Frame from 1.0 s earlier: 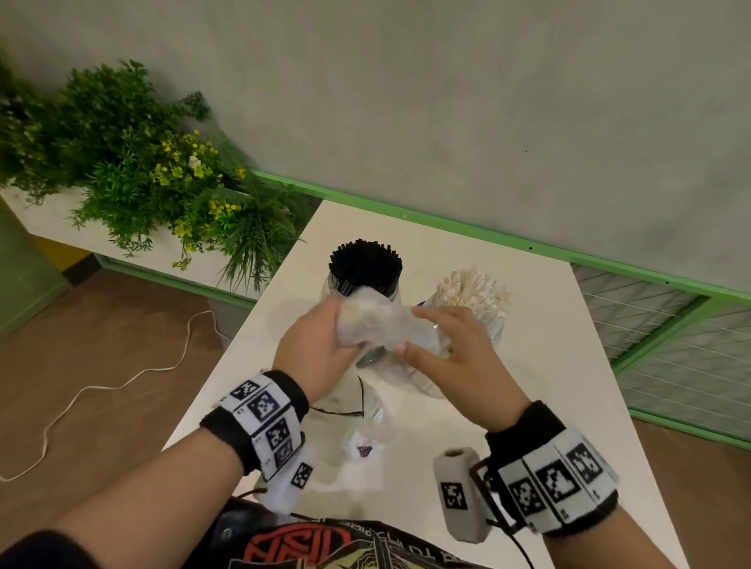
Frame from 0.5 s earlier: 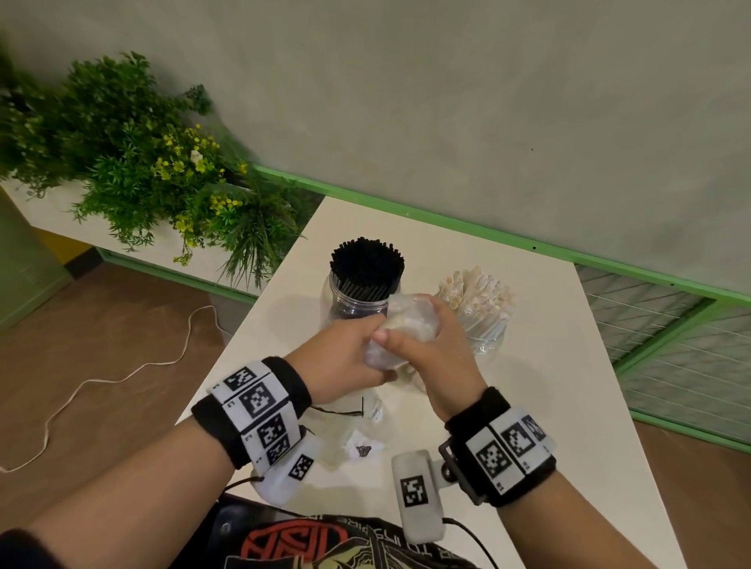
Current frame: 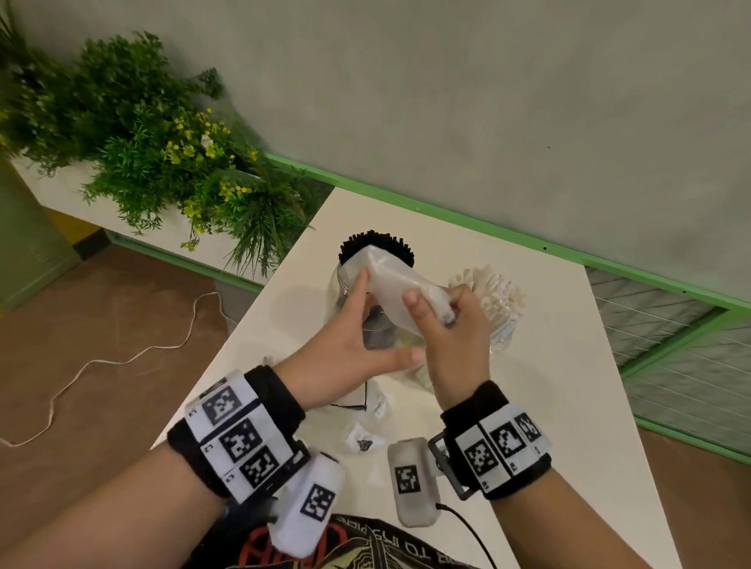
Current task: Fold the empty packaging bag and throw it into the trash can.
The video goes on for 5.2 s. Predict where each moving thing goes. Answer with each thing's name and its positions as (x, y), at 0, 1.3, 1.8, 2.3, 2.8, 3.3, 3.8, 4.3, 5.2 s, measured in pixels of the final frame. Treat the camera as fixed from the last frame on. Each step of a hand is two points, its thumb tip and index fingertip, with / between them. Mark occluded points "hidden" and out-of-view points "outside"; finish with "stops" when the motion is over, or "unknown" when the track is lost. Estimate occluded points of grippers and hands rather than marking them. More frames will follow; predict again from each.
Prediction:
crumpled translucent white plastic bag: (393, 285) hidden hidden hidden (221, 512) stops
frosted Dazy bag with black zipper: (361, 418) (361, 418) (361, 418) (361, 418) (361, 418) (361, 418) (321, 391) (343, 404) (320, 424)

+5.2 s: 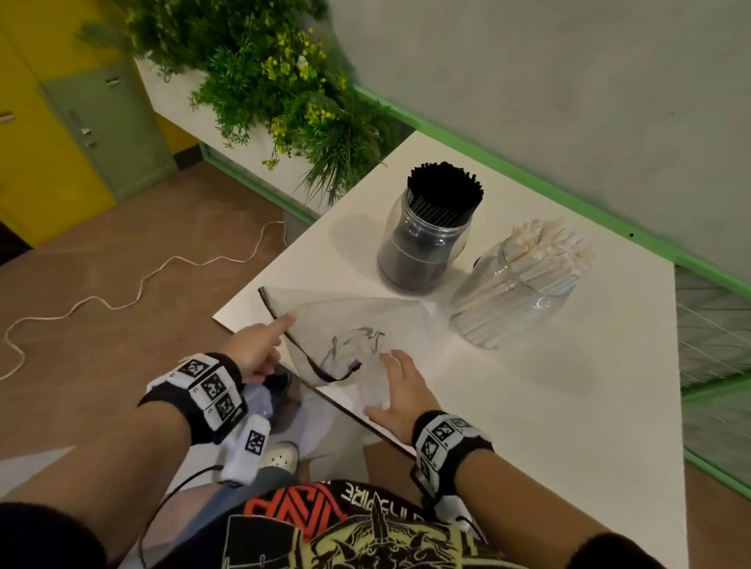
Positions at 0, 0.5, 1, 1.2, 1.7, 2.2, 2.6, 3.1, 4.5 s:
frosted Dazy bag with black zipper: (356, 338) (362, 328) (360, 329) (355, 342) (326, 344) (353, 370) (384, 356) (358, 340) (364, 295)
left hand: (294, 313)/(282, 346) (324, 340)/(322, 347) (269, 289)/(277, 300) (280, 321)/(282, 345) (229, 341)/(225, 356) (272, 362)/(267, 294) (330, 409)/(322, 304) (260, 317)/(261, 331) (371, 274)/(366, 261)
right hand: (362, 410)/(382, 355) (374, 378)/(377, 380) (472, 362)/(477, 370) (450, 404)/(458, 377) (415, 391)/(396, 375) (443, 351)/(443, 372) (450, 356)/(445, 374) (488, 327)/(501, 328) (356, 344)/(384, 276)

